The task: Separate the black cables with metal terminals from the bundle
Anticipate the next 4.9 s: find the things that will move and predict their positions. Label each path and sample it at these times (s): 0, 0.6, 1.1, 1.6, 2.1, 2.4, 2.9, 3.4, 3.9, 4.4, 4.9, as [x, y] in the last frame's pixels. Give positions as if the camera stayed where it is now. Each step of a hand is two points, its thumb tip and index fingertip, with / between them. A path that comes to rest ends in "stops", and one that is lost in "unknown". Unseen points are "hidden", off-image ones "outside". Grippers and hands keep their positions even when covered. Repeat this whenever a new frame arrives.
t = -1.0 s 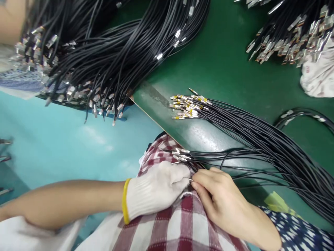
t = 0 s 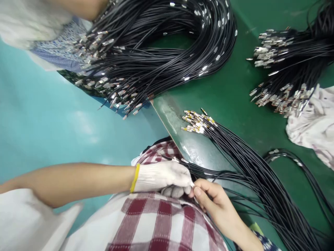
black cable with metal terminal: [194, 187] [203, 169] [201, 159] [217, 145] hidden hidden hidden hidden hidden hidden hidden
black cable with metal terminal: hidden hidden hidden hidden [186, 158] [184, 164] [180, 182] [181, 187] stops
left hand: [196, 183]/[188, 193] [194, 159]/[187, 172] [185, 144]/[182, 153] [183, 145]/[185, 148] [181, 151]/[180, 159] [182, 157]/[175, 168] [182, 175]/[169, 191] [184, 183]/[167, 197] [184, 183]/[166, 196] stops
right hand: [193, 187]/[190, 200] [203, 167]/[192, 170] [198, 161]/[189, 152] [219, 147]/[220, 149] [189, 159]/[187, 164] [183, 165]/[184, 180] [179, 182]/[178, 197] [180, 187]/[182, 204] [180, 187]/[186, 205] [179, 188]/[184, 206] [179, 187]/[183, 205]

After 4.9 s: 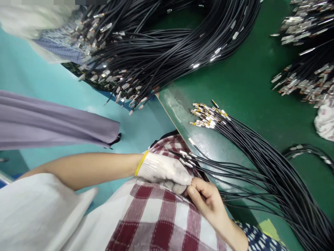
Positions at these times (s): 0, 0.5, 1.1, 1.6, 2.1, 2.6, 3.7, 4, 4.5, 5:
black cable with metal terminal: [189, 185] [191, 183] [210, 155] [227, 144] hidden hidden hidden hidden hidden hidden
black cable with metal terminal: hidden hidden hidden hidden [200, 176] [197, 186] [202, 181] [203, 178] [213, 168] [206, 169]
left hand: [194, 182]/[176, 191] [188, 182]/[182, 189] [181, 162]/[172, 168] [193, 142]/[193, 146] [194, 171]/[189, 180] [195, 182]/[187, 193] [201, 175]/[193, 191] [204, 170]/[194, 188] [218, 158]/[204, 176] [215, 160]/[198, 174]
right hand: [189, 185]/[193, 201] [191, 185]/[193, 200] [211, 158]/[210, 155] [228, 145]/[232, 148] [202, 176]/[199, 186] [196, 189]/[198, 205] [203, 180]/[202, 200] [203, 176]/[199, 195] [214, 168]/[204, 180] [208, 168]/[202, 182]

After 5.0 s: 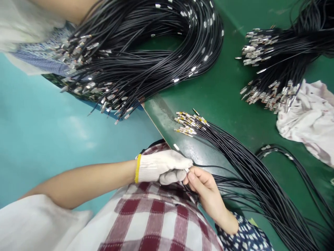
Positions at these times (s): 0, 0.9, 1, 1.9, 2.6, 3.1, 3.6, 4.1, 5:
black cable with metal terminal: [188, 172] [188, 170] [188, 169] [202, 153] [200, 154] [200, 154] [198, 152] [199, 151] [194, 153]
left hand: [195, 163]/[181, 178] [196, 156]/[179, 173] [192, 152]/[181, 171] [203, 150]/[205, 149] [202, 149]/[200, 149] [202, 144]/[202, 148] [201, 143]/[201, 150] [203, 143]/[201, 149] [196, 145]/[194, 152]
right hand: [189, 171]/[185, 185] [187, 171]/[183, 180] [188, 170]/[181, 175] [202, 155]/[194, 165] [201, 153]/[193, 161] [201, 156]/[193, 164] [199, 153]/[193, 162] [199, 152]/[193, 161] [192, 156]/[184, 159]

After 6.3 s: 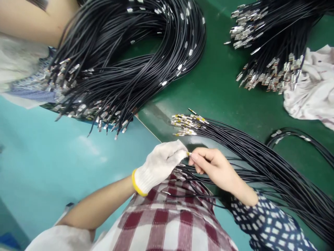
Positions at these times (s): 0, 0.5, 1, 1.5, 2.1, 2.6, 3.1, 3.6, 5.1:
black cable with metal terminal: [190, 154] [191, 152] [195, 148] [196, 149] [196, 147] [196, 149] [194, 148] stops
left hand: [182, 150]/[185, 158] [188, 147]/[187, 155] [197, 140]/[200, 142] [198, 143]/[202, 144] [198, 139]/[195, 147] [200, 143]/[198, 145] [197, 138]/[199, 143] [199, 143]/[197, 153] [201, 145]/[195, 151]
right hand: [190, 155]/[190, 167] [192, 151]/[190, 163] [196, 150]/[188, 159] [196, 150]/[192, 161] [195, 148]/[189, 156] [195, 149]/[193, 160] [193, 150]/[188, 155] [193, 149]/[189, 160] [192, 151]/[191, 161]

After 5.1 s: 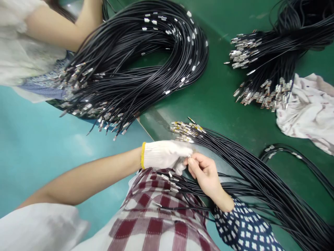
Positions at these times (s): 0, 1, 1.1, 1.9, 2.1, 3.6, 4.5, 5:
black cable with metal terminal: [189, 158] [189, 160] [187, 161] [213, 144] [217, 145] hidden hidden hidden
small bundle of black cables: [235, 187] [235, 187] [235, 187] [235, 187] [217, 192] [176, 174] [231, 193] [231, 193]
left hand: [197, 152]/[190, 158] [196, 155]/[196, 157] [187, 148]/[188, 147] [183, 169]/[187, 162] [180, 183]/[181, 183] [177, 166]/[174, 168] [180, 214]/[170, 227] [179, 221]/[168, 227]
right hand: [188, 157]/[186, 168] [188, 160]/[183, 169] [186, 164]/[179, 167] [215, 144]/[216, 144] [219, 146]/[219, 148] unknown

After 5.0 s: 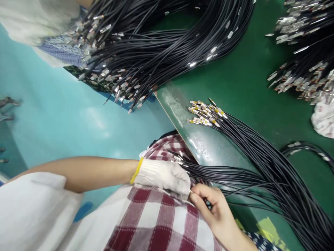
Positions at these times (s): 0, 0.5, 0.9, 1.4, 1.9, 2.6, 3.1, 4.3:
black cable with metal terminal: [192, 193] [191, 186] [191, 186] [191, 189] [191, 190] [193, 182] [212, 169] [207, 168]
left hand: [192, 193]/[180, 195] [207, 162]/[207, 172] [214, 141]/[233, 173] [214, 142]/[232, 176] [219, 147]/[232, 180] [224, 143]/[232, 167] [248, 152]/[245, 166] [249, 131]/[249, 154]
right hand: [190, 191]/[197, 209] [190, 185]/[195, 202] [189, 186]/[196, 203] [189, 188]/[198, 207] [189, 188]/[194, 207] [191, 182]/[188, 194] [212, 171]/[209, 182] [206, 167]/[203, 179]

